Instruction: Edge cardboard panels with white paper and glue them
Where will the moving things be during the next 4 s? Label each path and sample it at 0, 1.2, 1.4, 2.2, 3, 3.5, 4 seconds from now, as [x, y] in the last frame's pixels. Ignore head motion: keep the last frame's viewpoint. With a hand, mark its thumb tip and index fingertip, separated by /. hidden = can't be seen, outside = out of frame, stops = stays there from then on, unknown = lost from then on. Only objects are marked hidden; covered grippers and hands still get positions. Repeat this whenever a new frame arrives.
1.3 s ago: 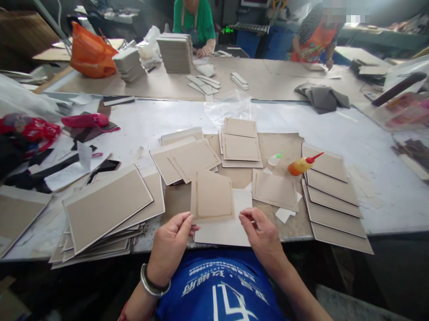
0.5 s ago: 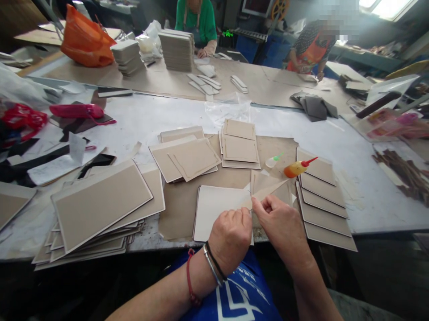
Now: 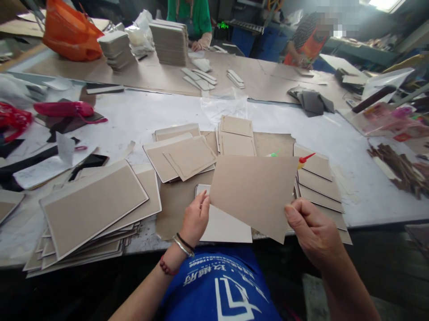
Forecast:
tan cardboard sheet: [253, 194] [222, 216] stops
left hand: [209, 199]/[210, 192] [198, 226]/[195, 232] stops
right hand: [287, 209]/[295, 226] [248, 223]/[252, 228] stops

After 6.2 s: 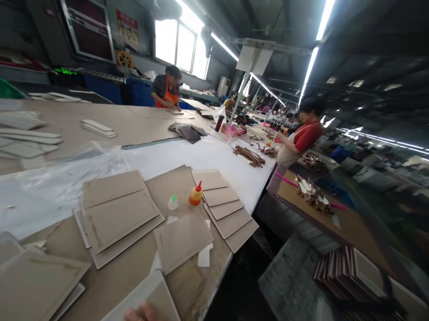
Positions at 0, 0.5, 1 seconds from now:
white-covered panel: [146, 298] [146, 298] outside

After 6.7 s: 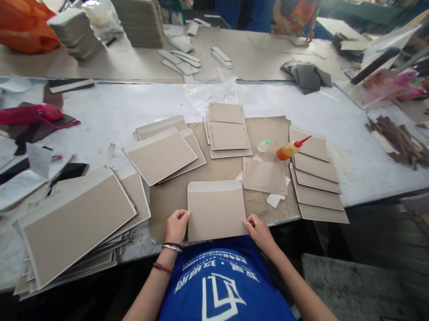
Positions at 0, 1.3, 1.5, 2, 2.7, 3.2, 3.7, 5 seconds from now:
left hand: [191, 211]/[189, 214] [191, 210]/[189, 213] [191, 210]/[189, 213] [191, 210]/[189, 213] [191, 210]/[189, 213] [191, 212]/[191, 206] [191, 215]/[204, 204] [209, 225]/[207, 205]
right hand: [245, 221]/[249, 227] [243, 219]/[246, 224] [244, 219]/[246, 223] [244, 219]/[246, 223] [244, 219]/[245, 223] [244, 219]/[246, 223] [244, 219]/[245, 222] [218, 208]/[218, 192]

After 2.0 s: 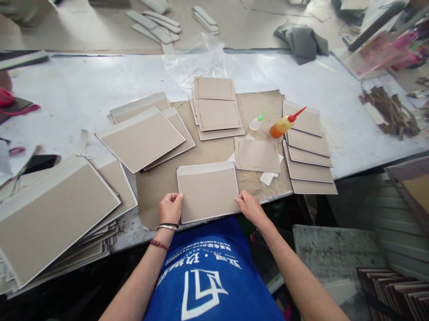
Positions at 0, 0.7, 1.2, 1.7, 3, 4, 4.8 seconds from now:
tan cardboard sheet: [209, 195] [209, 194] [209, 194] [210, 195] [208, 193] [208, 198] [223, 186]
white-covered panel: [209, 191] [209, 191] [209, 191] [209, 191] [209, 191] [207, 193] [221, 180]
left hand: [182, 194]/[181, 197] [182, 195]/[180, 198] [182, 197]/[182, 190] [183, 200]/[195, 188] [202, 208]/[199, 188] [181, 200]/[182, 201] [198, 196]/[194, 190]
right hand: [238, 198]/[240, 202] [237, 199]/[239, 202] [237, 199]/[239, 202] [238, 199]/[239, 202] [211, 190]/[210, 174] [241, 193]/[235, 187] [252, 179]/[248, 176]

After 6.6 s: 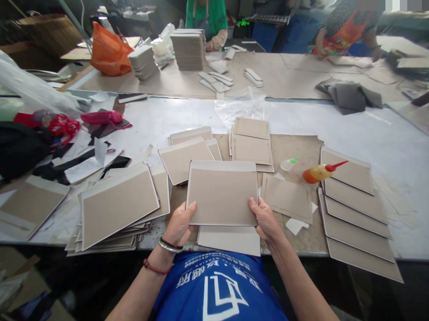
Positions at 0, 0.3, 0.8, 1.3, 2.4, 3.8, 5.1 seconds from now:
tan cardboard sheet: [222, 197] [222, 196] [223, 184] [215, 176] [216, 181] [231, 204] [179, 163]
white-covered panel: [222, 193] [222, 191] [223, 180] [217, 171] [217, 177] [237, 201] [179, 159]
left hand: [199, 203]/[200, 200] [199, 201]/[200, 197] [196, 195]/[199, 189] [203, 193]/[202, 191] [216, 203]/[212, 193] [206, 204]/[211, 194] unknown
right hand: [249, 199]/[246, 194] [248, 196]/[246, 192] [246, 189]/[245, 186] [251, 189]/[243, 187] [251, 199]/[244, 192] [249, 191]/[243, 192] [249, 187]/[247, 195]

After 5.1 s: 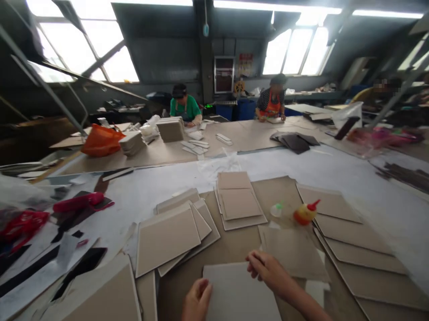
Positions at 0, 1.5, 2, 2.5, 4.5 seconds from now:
tan cardboard sheet: [292, 252] [292, 252] [293, 256] [314, 249] [259, 277]
right hand: [248, 260]/[249, 271] [335, 285]/[331, 281] [336, 287]/[336, 287] [354, 278]/[364, 284] [317, 289]/[329, 307]

